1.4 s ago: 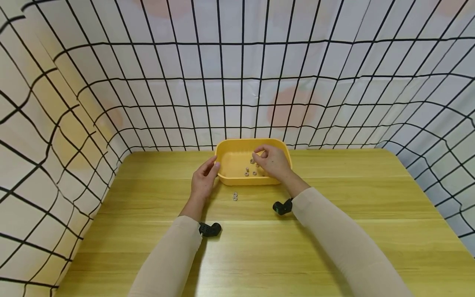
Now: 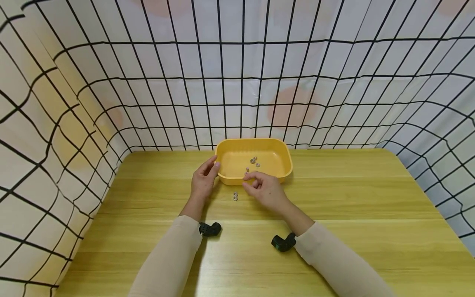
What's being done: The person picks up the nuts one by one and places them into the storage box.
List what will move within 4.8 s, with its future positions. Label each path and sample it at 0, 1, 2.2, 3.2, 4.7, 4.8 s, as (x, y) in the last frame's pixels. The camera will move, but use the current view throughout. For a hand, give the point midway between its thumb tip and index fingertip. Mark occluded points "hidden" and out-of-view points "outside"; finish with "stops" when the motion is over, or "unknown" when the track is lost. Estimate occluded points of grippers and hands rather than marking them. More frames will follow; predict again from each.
small silver hex nut: (235, 198) (235, 198) (236, 200) (246, 200) (260, 170) (259, 167)
right hand: (246, 183) (238, 199) (239, 202) (249, 202) (263, 172) (262, 170)

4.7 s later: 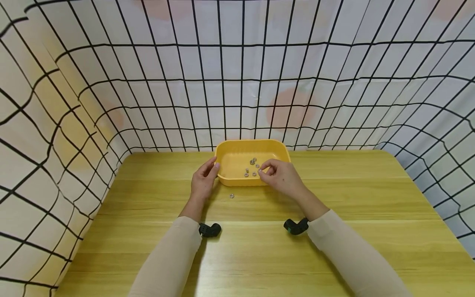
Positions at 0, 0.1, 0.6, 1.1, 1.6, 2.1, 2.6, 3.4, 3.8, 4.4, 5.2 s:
small silver hex nut: (259, 171) (259, 168) (255, 161) (253, 156) (253, 158) (251, 159) (250, 164) (245, 169) stops
right hand: (262, 173) (262, 171) (259, 164) (256, 156) (256, 158) (254, 160) (254, 160) (254, 157) (250, 158) (241, 183) (242, 199)

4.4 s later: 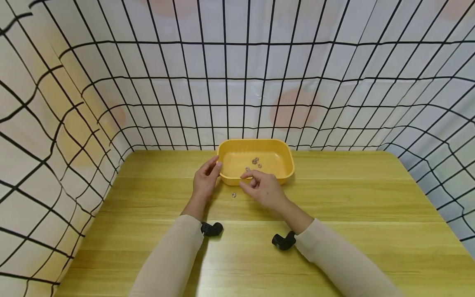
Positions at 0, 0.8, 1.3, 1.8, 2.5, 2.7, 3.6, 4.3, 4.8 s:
small silver hex nut: (234, 195) (234, 195) (234, 195) (233, 195) (236, 199) (239, 201) (257, 194) (266, 177) (267, 168)
right hand: (243, 182) (243, 199) (238, 197) (234, 196) (238, 200) (240, 203) (259, 196) (267, 179) (268, 170)

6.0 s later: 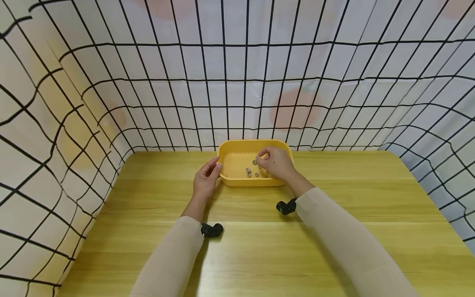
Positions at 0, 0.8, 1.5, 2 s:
small silver hex nut: (258, 159) (257, 161) (264, 172) (264, 172)

